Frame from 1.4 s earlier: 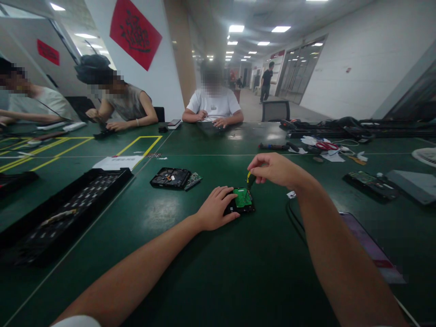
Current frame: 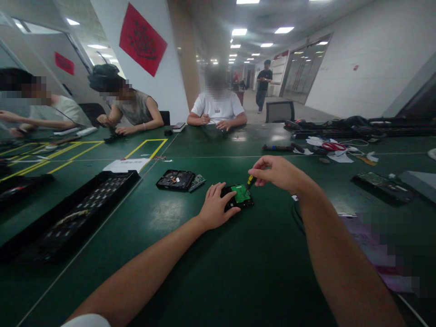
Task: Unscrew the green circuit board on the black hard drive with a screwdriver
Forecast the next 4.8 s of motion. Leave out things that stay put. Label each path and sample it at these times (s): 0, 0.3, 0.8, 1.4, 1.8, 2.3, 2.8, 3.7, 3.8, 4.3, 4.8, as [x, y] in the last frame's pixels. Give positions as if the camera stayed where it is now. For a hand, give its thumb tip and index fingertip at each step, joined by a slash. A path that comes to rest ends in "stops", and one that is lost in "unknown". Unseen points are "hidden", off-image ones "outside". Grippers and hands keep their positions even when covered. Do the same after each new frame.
right hand: [248, 173]/[253, 172] [248, 169]/[248, 171] stops

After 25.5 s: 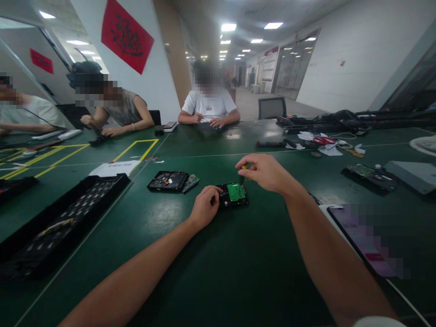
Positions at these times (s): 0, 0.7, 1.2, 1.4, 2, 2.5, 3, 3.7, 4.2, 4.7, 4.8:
yellow and black screwdriver: [243, 178] [240, 179] [240, 178] [242, 177] [243, 176] [241, 178] [240, 176] [241, 178] [241, 175] [245, 170] [245, 168]
left hand: [215, 199]/[216, 202] [232, 210]/[235, 193] [234, 209]/[235, 193] [234, 208]/[234, 193] [237, 200]/[238, 187] [237, 199]/[238, 190] [237, 199]/[237, 189] [225, 194]/[232, 190] stops

